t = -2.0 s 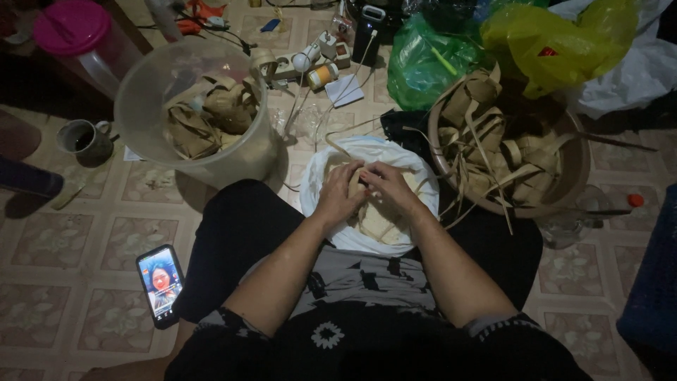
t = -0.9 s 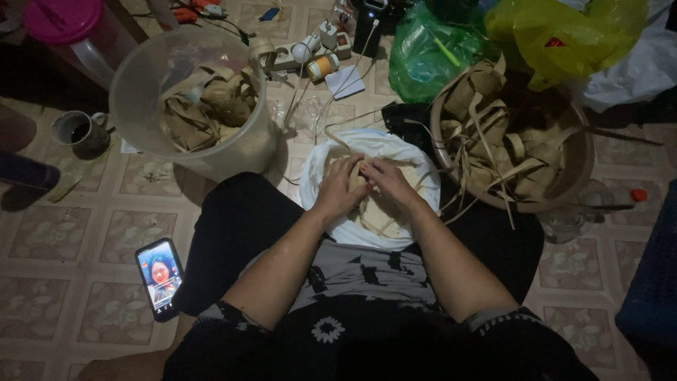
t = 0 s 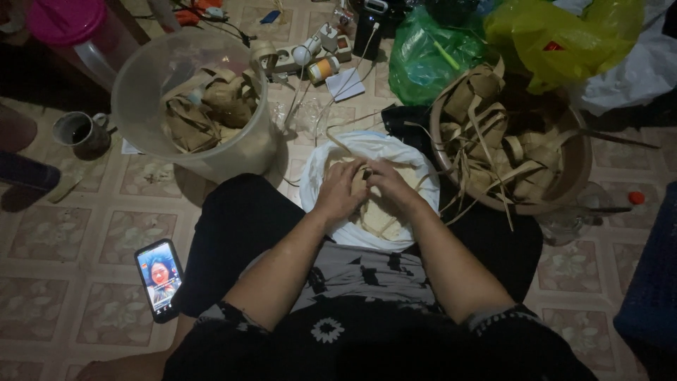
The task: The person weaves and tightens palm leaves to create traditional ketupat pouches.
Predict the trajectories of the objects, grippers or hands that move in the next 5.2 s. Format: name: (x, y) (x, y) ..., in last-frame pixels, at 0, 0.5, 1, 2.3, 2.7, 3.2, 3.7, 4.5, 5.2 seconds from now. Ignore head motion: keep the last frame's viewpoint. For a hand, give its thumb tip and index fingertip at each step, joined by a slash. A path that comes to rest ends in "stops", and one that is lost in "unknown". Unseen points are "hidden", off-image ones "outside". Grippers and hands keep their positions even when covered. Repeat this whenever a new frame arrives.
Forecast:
left hand: (368, 192)/(364, 162) (369, 191)/(364, 161) (368, 178)/(359, 148) (373, 189)/(364, 158) stops
right hand: (363, 181)/(357, 164) (381, 161)/(379, 147) (369, 168)/(365, 155) (365, 182)/(364, 179) (389, 158)/(379, 142) (368, 183)/(364, 176) (378, 160)/(371, 145) (373, 171)/(370, 166) (370, 165)/(363, 156)

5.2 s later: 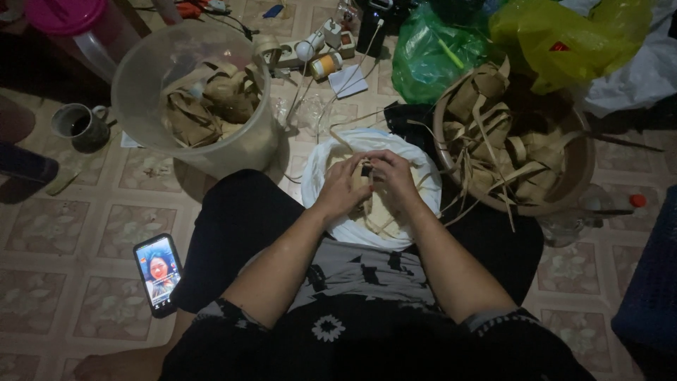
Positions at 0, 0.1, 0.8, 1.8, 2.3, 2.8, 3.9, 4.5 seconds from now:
right hand: (372, 163)/(365, 154) (368, 165)/(363, 164) (369, 158)/(365, 163) (367, 161)/(366, 167) (368, 162)/(364, 167) (365, 162)/(368, 156) (371, 178)/(366, 174) (371, 165)/(364, 159)

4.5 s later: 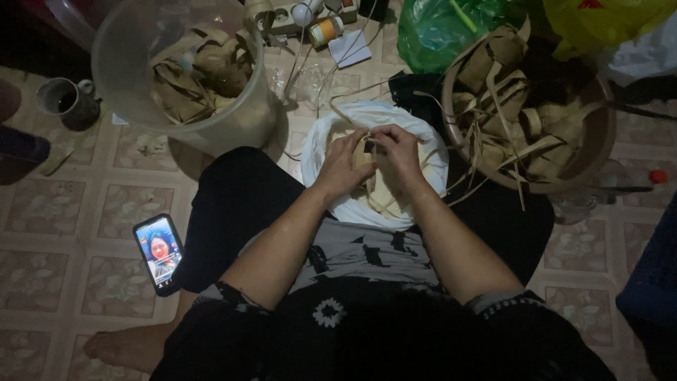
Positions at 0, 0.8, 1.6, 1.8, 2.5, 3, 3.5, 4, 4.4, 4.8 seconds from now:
right hand: (376, 139)/(370, 131) (376, 140)/(367, 141) (371, 143)/(365, 145) (372, 139)/(365, 143) (372, 136)/(367, 140) (370, 135)/(368, 139) (374, 140)/(368, 143) (376, 139)/(371, 142) (386, 142)/(381, 125) (383, 129)/(376, 126)

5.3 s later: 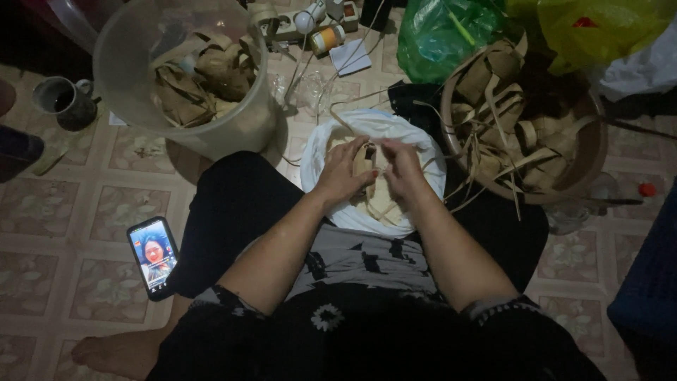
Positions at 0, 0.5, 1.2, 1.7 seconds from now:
right hand: (384, 139)/(381, 139) (381, 139)/(374, 138) (384, 137)/(375, 131) (373, 147)/(369, 147)

